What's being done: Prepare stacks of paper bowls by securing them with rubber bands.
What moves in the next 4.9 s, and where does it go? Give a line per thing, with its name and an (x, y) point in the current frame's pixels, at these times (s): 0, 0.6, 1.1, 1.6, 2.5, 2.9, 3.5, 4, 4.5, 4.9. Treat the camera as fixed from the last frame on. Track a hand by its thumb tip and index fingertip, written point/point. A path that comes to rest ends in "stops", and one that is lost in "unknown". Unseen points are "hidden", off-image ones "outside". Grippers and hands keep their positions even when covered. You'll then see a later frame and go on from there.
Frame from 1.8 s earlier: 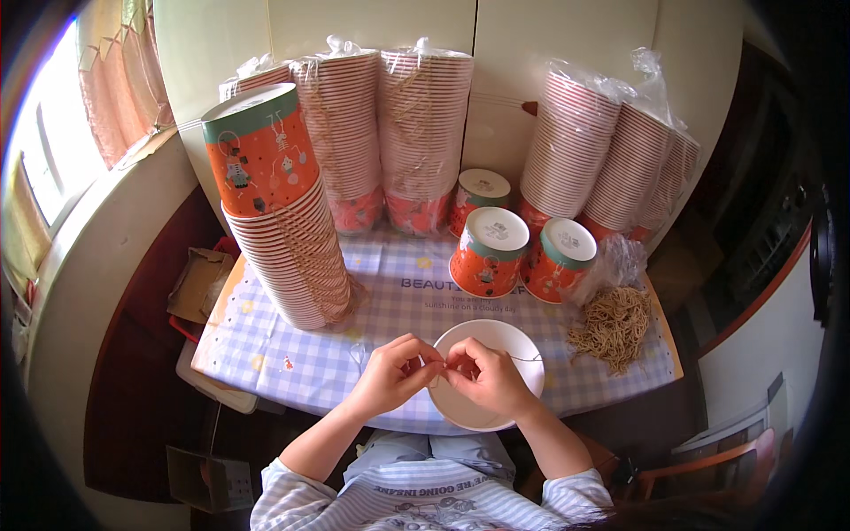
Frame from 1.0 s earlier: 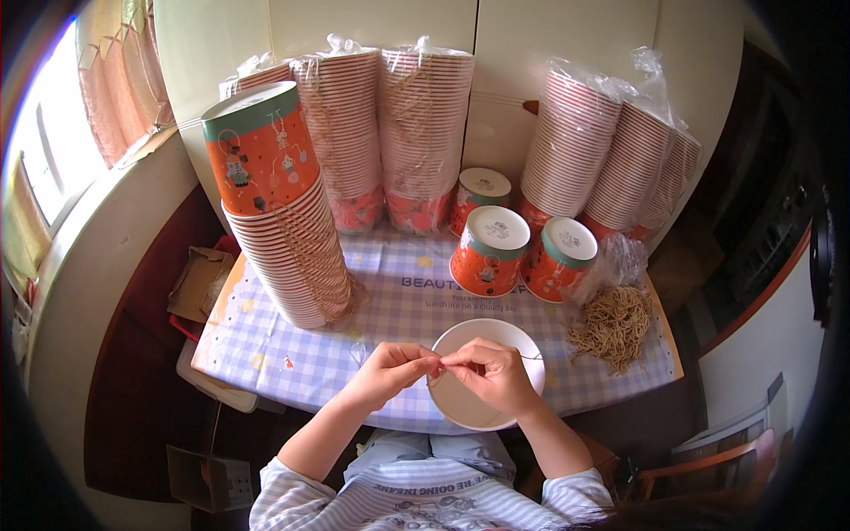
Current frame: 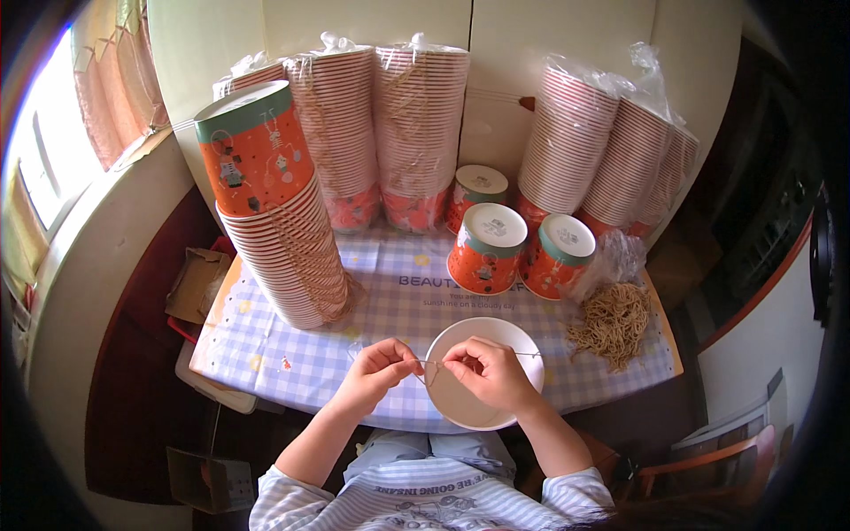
left hand: (413, 364)/(414, 364) (420, 362)/(413, 359) (441, 377)/(441, 367) (441, 365)/(437, 358) (427, 359)/(425, 350) (435, 369)/(432, 363) (431, 359)/(432, 352) (427, 363)/(423, 359) (432, 364)/(430, 362) (446, 367)/(446, 355)
right hand: (450, 364)/(448, 360) (451, 361)/(452, 358) (454, 360)/(453, 356) (453, 364)/(451, 356) (452, 363)/(450, 358) (451, 363)/(450, 359) (451, 365)/(448, 360) (454, 361)/(456, 359) (457, 364)/(457, 363) (458, 356)/(460, 343)

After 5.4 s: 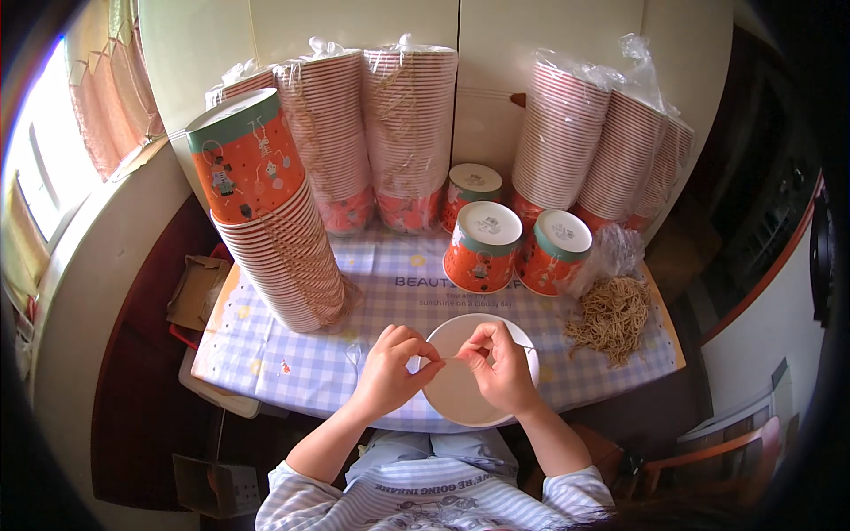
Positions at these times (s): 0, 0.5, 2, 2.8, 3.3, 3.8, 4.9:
orange paper bowl with green band: (478, 372) (471, 370) (479, 344) (474, 339) (463, 334) stops
tan twine string: (449, 358) (453, 366) (438, 391) (443, 400) (446, 393) (441, 397) (473, 385)
left hand: (438, 365)/(432, 359) (413, 379)/(404, 375) (435, 405)/(440, 403) (428, 373)/(433, 375) (438, 385)/(440, 385) (437, 389)/(434, 387) (396, 368)/(392, 355)
right hand: (461, 353)/(471, 343) (484, 365)/(492, 351) (445, 414)/(446, 409) (468, 426)/(468, 427) (448, 423)/(450, 405) (440, 416)/(442, 412) (493, 377)/(496, 365)

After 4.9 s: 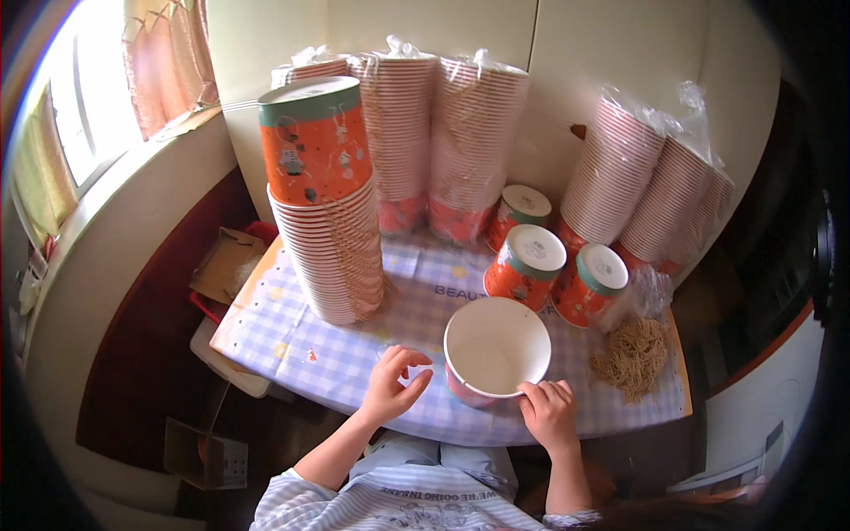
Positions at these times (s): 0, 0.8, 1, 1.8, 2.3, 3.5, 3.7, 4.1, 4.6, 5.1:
orange paper bowl with green band: (497, 352) (390, 309) (343, 212) (306, 94) (314, 131) stops
orange paper bowl with green band: (526, 267) (526, 267) (526, 267) (526, 267) (526, 267) (526, 267) (526, 267) (526, 267) (556, 300) (555, 360)
left hand: (428, 374)/(426, 361) (293, 304)/(305, 300) (244, 209)/(264, 203) (282, 117)/(274, 102) (295, 153)/(278, 137) (298, 272)/(281, 256) (357, 316)/(339, 297) (488, 308)/(494, 277) (509, 289)/(511, 268) (469, 318)/(477, 317)
right hand: (518, 397)/(524, 385) (494, 267)/(481, 249) (479, 237)/(464, 170) (334, 58)/(360, 65) (338, 160)/(364, 101) (453, 344)/(463, 313) (481, 402)/(492, 382) (496, 410)/(501, 402) (494, 411)/(499, 401) (544, 404)/(559, 383)

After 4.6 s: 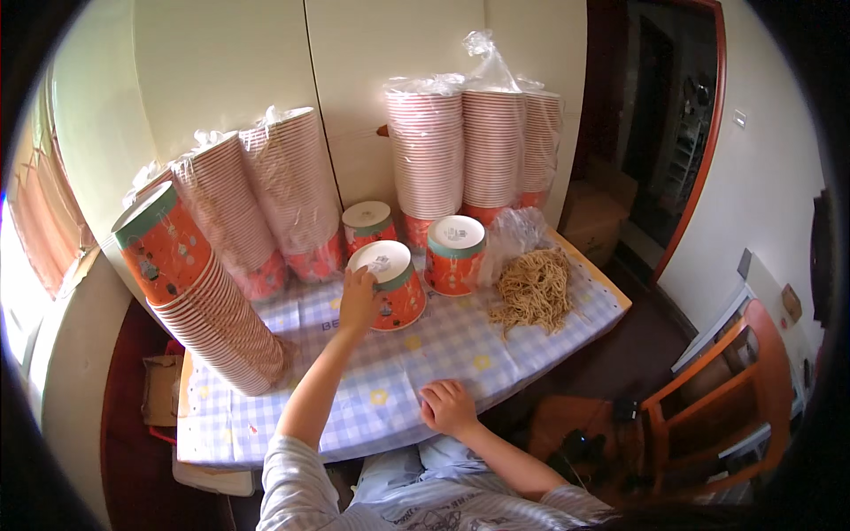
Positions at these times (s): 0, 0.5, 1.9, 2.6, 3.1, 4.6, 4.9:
orange paper bowl with green band: (388, 285) (413, 336) (387, 312) (392, 315) (392, 315) (391, 305) (386, 300)
tan twine string: hidden hidden hidden hidden (461, 365) (457, 372) (430, 389)
left hand: (382, 295)/(372, 277) (358, 336)/(366, 333) (360, 345)/(348, 342) (354, 353)/(336, 342) (367, 353)/(356, 328) (432, 343)/(425, 337) (403, 350)/(399, 342)
right hand: (427, 402)/(425, 392) (463, 374)/(470, 350) (434, 347)/(437, 334) (474, 364)/(475, 352) (421, 420)/(420, 404) (463, 348)/(466, 346) (430, 348)/(429, 346)

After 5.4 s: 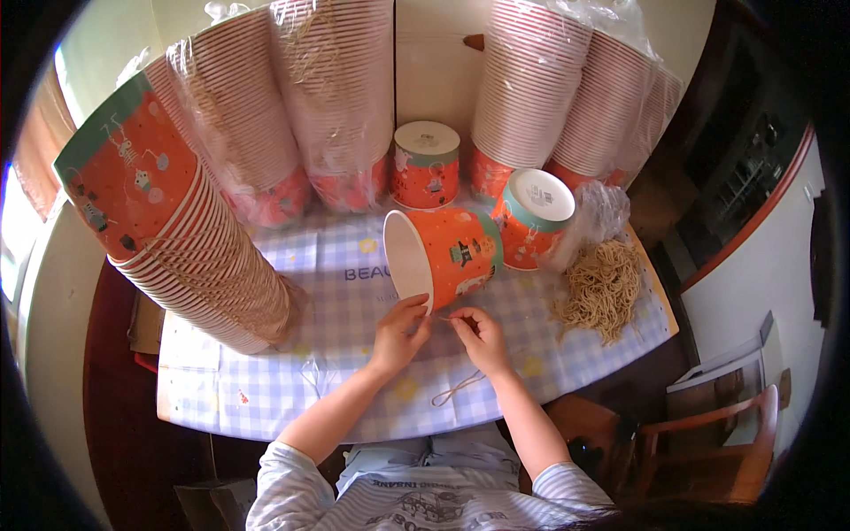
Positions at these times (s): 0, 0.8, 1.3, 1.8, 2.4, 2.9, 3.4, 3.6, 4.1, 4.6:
orange paper bowl with green band: (441, 259) (448, 264) (448, 265) (448, 266) (448, 268) (436, 267) (367, 289) (376, 287) stops
tan twine string: (460, 386) (457, 388) (457, 387) (457, 387) (457, 387) (457, 386) (451, 378) (452, 381) (444, 289) (446, 295)
left hand: (426, 319)/(425, 305) (429, 325)/(425, 312) (430, 326)/(426, 314) (432, 326)/(428, 315) (429, 327)/(432, 315) (434, 327)/(442, 316) (427, 310)/(422, 302) (423, 310)/(412, 307) (421, 281)/(422, 286) (437, 289)/(436, 289)
right hand: (454, 321)/(451, 317) (449, 326)/(455, 318) (450, 325)/(455, 319) (448, 323)/(451, 318) (448, 326)/(451, 324) (447, 328)/(450, 324) (432, 315)/(429, 317) (429, 320)/(426, 320) (460, 313)/(451, 288) (462, 295)/(451, 283)

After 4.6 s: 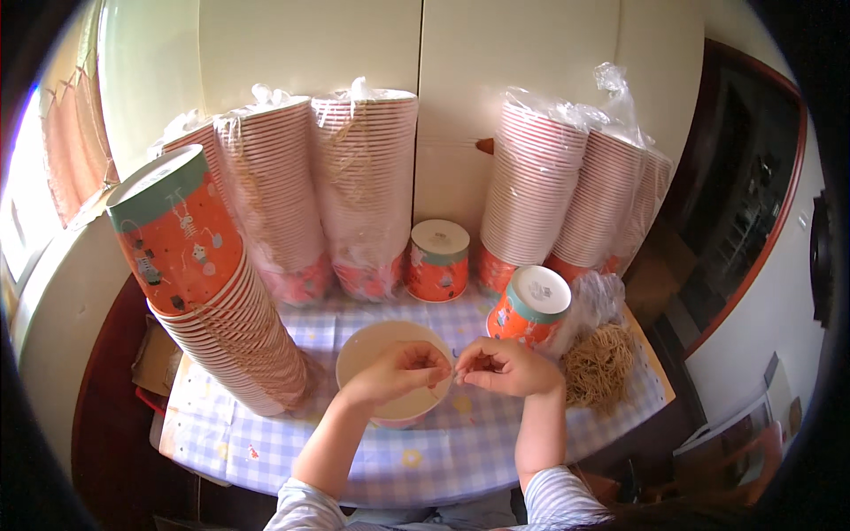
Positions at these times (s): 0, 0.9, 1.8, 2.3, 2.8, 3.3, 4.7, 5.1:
tan twine string: (453, 378) (443, 371) (438, 387) (436, 375) (443, 365) stops
left hand: (445, 373)/(445, 373) (435, 371)/(435, 374) (432, 379)/(424, 374) (431, 373)/(422, 364) (442, 384)/(438, 382) (440, 379)/(436, 375) (438, 372)/(438, 367) (442, 371)/(436, 366)
right hand: (466, 379)/(458, 369) (449, 375)/(448, 366) (448, 395)/(447, 384) (440, 380)/(447, 374) (447, 374)/(451, 369) stops

